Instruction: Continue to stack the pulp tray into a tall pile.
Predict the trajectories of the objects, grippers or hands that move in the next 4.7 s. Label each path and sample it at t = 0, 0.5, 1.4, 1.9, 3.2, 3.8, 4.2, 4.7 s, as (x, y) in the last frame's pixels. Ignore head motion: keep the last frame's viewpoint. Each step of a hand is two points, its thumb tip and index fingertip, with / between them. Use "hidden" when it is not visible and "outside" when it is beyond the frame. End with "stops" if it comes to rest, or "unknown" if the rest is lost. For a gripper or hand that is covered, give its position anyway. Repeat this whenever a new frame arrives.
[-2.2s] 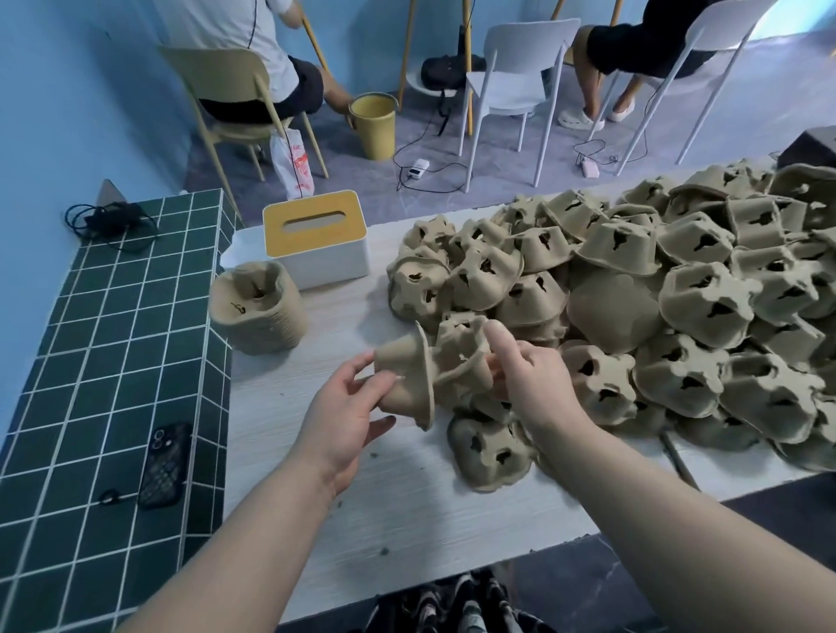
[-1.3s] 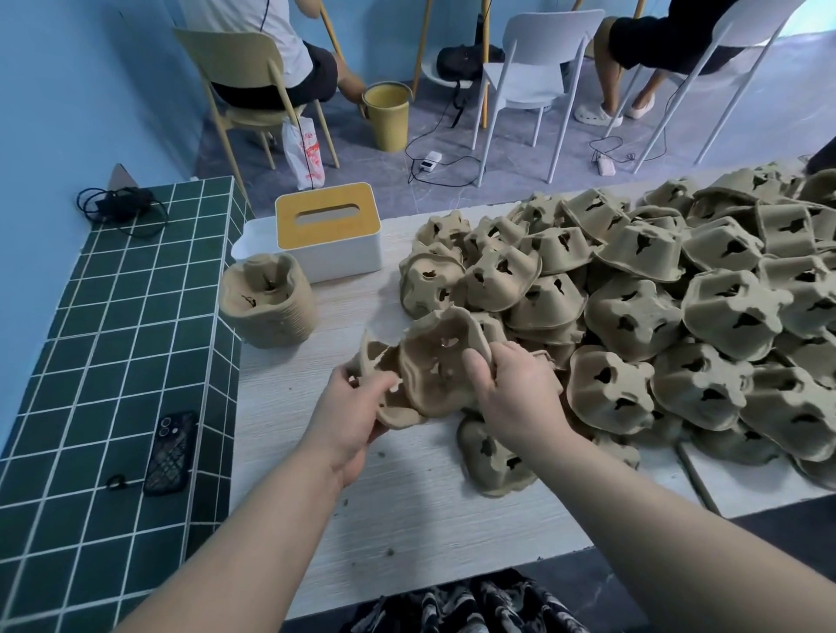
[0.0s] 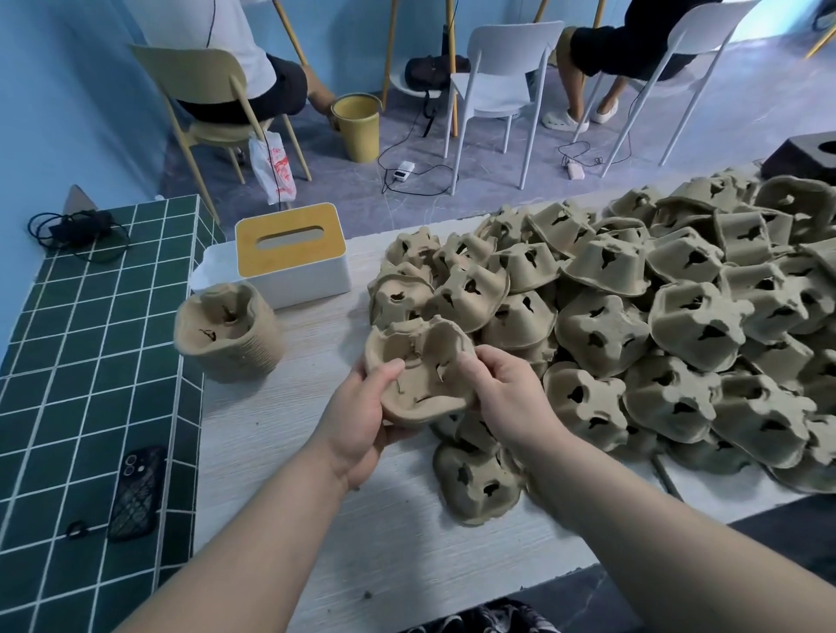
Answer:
stack of nested pulp trays: (418, 375) (415, 356) (397, 412) (408, 457) (399, 488) (384, 507) (384, 516) (385, 516)
brown pulp tray: (470, 428) (470, 428) (498, 428) (478, 423) hidden hidden hidden hidden
brown pulp tray: (477, 482) (477, 482) (477, 482) (477, 482) (472, 479) (464, 491) (455, 504) (447, 504)
left hand: (402, 360)/(412, 344) (401, 349)/(402, 329) (379, 399)/(385, 383) (392, 430)/(401, 422) (390, 481)/(380, 460) (375, 494)/(371, 475) (378, 504)/(374, 483) (385, 508)/(374, 481)
right hand: (457, 347)/(452, 379) (503, 323)/(515, 301) (495, 407)/(492, 408) (511, 433)/(514, 439) (469, 485)/(486, 440) (461, 494)/(490, 484) (465, 497)/(488, 507) (474, 466)/(466, 507)

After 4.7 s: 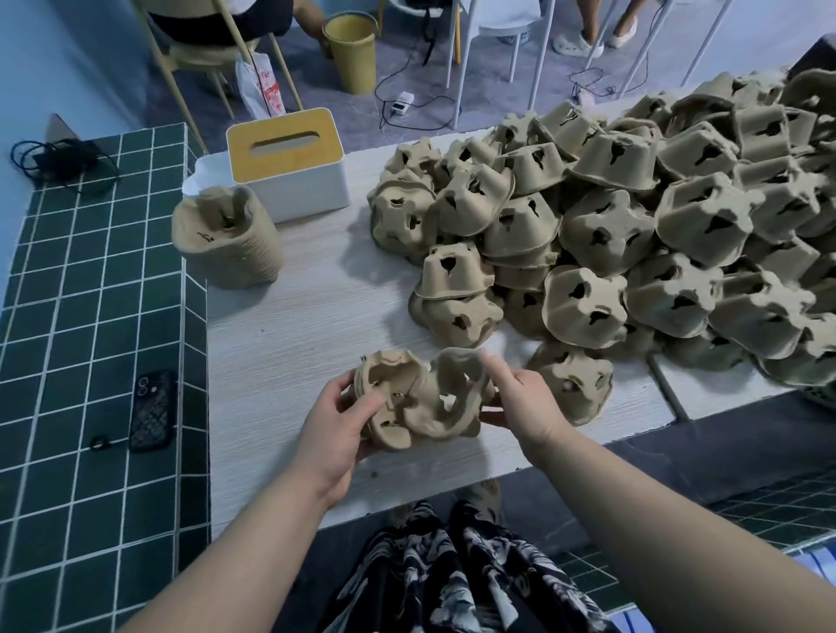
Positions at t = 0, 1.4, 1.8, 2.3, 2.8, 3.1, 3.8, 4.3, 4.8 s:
stack of nested pulp trays: (389, 398) (396, 357) (372, 350) (355, 362) (362, 370) (375, 381) (400, 367) (397, 356) (391, 349)
brown pulp tray: (453, 271) (453, 271) (430, 276) (421, 298) (426, 304) (452, 302) (454, 317) (461, 295) (453, 330)
left hand: (389, 389)/(378, 370) (389, 358)/(382, 338) (366, 347)/(357, 332) (348, 359)/(339, 340) (353, 369)/(346, 349) (365, 376)/(360, 357) (398, 363)/(384, 337) (396, 361)/(371, 321) (392, 351)/(376, 321)
right hand: (474, 347)/(466, 393) (476, 303)/(487, 273) (448, 338)/(445, 309) (425, 311)/(453, 270) (432, 296)/(440, 258) (462, 306)/(471, 271) (465, 318)/(483, 336) (481, 305)/(505, 295) (467, 345)/(478, 304)

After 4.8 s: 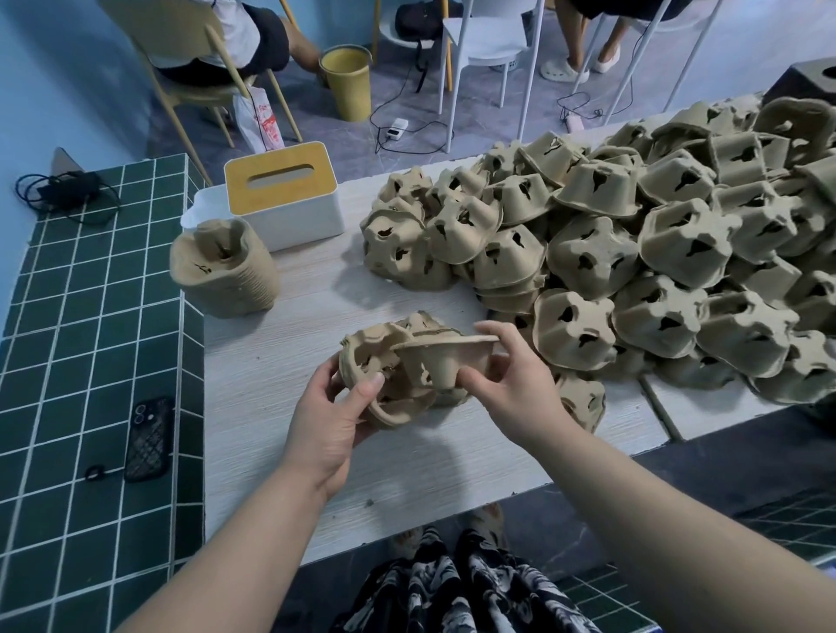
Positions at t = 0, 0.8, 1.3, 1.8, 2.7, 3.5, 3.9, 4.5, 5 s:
stack of nested pulp trays: (383, 377) (404, 381) (368, 384) (374, 390) (337, 416) (345, 394) (361, 399) (374, 385) (379, 427)
brown pulp tray: (444, 358) (408, 367) hidden hidden hidden hidden hidden hidden hidden
brown pulp tray: (424, 375) (424, 375) (424, 375) (442, 359) (421, 418) (415, 374) (362, 391) hidden hidden
brown pulp tray: hidden hidden (411, 324) (411, 324) (411, 324) (411, 324) (411, 324) (421, 342) (449, 390)
left hand: (383, 380)/(369, 349) (373, 351)/(391, 357) (357, 384)/(352, 367) (368, 389)/(358, 369) (335, 414)/(319, 393) (339, 395)/(334, 379) (337, 379)/(355, 378) (352, 378)/(351, 360) (349, 423)/(360, 425)
right hand: (458, 372)/(468, 331) (439, 378)/(437, 337) (443, 376)/(474, 325) (444, 373)/(466, 352) (442, 386)/(438, 353) (464, 353)/(454, 352) (409, 382)/(409, 377) (419, 333)/(418, 302) (451, 357)/(443, 333)

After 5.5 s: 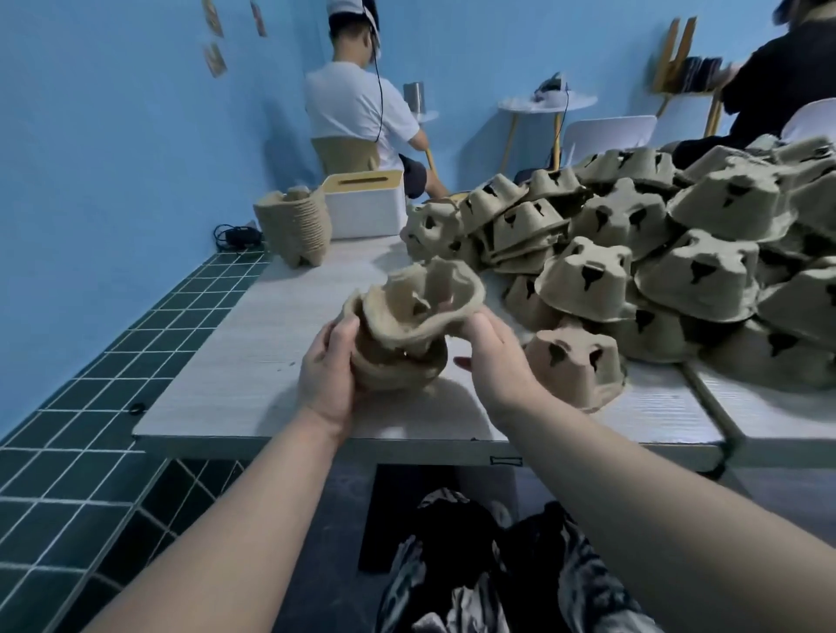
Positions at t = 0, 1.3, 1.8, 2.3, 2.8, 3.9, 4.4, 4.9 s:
stack of nested pulp trays: (395, 352) (398, 351) (404, 348) (415, 342) (430, 350) (470, 320) (471, 320) (444, 323)
brown pulp tray: (421, 303) (425, 316) (416, 324) (425, 326) (439, 342) hidden hidden hidden
brown pulp tray: (585, 278) (585, 278) (585, 278) (585, 278) (585, 278) (568, 282) (556, 271) (477, 293)
left hand: (361, 307)/(370, 305) (369, 322)/(375, 318) (375, 328)/(379, 312) (408, 349)/(395, 323) (444, 361)/(421, 327) (482, 284)/(463, 260) (477, 294)/(457, 261) (455, 313)/(427, 265)
right hand: (462, 318)/(430, 312) (467, 305)/(444, 332) (457, 318)/(452, 337) (462, 336)/(448, 298) (441, 339)/(459, 290) (549, 300)/(550, 244) (556, 273)/(566, 250) (489, 278)/(489, 304)

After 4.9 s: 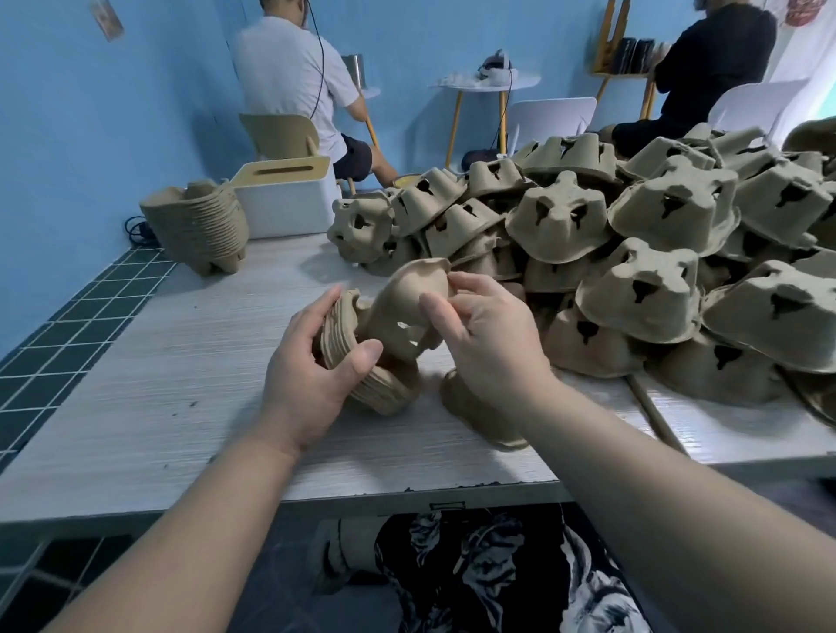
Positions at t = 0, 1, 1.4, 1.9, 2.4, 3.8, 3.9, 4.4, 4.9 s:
stack of nested pulp trays: (367, 355) (367, 356) (361, 356) (366, 356) (377, 358) (383, 359) (382, 359) (380, 358) (453, 357)
brown pulp tray: (409, 311) (430, 287) (392, 326) (382, 338) hidden hidden hidden hidden hidden
brown pulp tray: (481, 409) (481, 409) (481, 409) (480, 402) (479, 396) (482, 309) (465, 307) (404, 344) hidden
left hand: (377, 347)/(346, 283) (378, 352)/(335, 294) (377, 352)/(333, 295) (381, 357)/(338, 297) (393, 367)/(349, 300) (399, 380)/(355, 301) (400, 379)/(353, 300) (405, 378)/(353, 302) (479, 387)/(422, 300)
right hand: (420, 297)/(423, 325) (467, 278)/(477, 299) (428, 340)/(434, 342) (412, 374)/(421, 356) (464, 372)/(474, 348) (525, 341)/(527, 337) (499, 337)/(502, 337) (437, 370)/(431, 365) (520, 342)/(534, 318)

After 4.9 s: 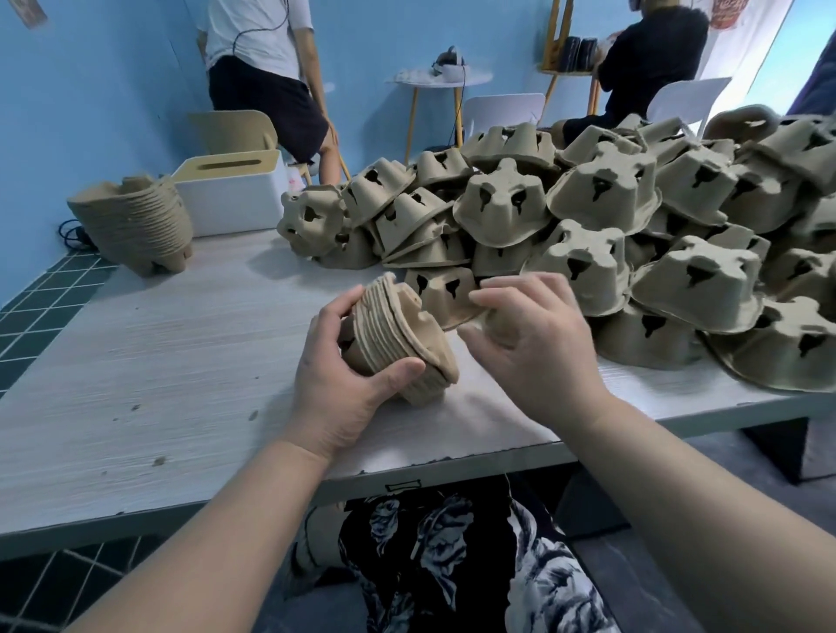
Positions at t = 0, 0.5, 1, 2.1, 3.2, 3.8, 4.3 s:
stack of nested pulp trays: (398, 339) (450, 333) (455, 332) (448, 334) (437, 333) (444, 326) (428, 319)
brown pulp tray: (579, 265) (580, 268) (570, 275) (525, 312) (464, 305) hidden hidden
left hand: (423, 366)/(367, 286) (476, 361)/(415, 280) (475, 360)/(416, 281) (473, 358)/(412, 282) (466, 355)/(401, 280) (463, 352)/(396, 278) (453, 343)/(381, 276)
right hand: (462, 321)/(475, 298) (560, 286)/(599, 221) (562, 315)/(576, 219) (552, 290)/(548, 252) (509, 334)/(499, 329) (532, 284)/(537, 246) (486, 212)/(519, 163)

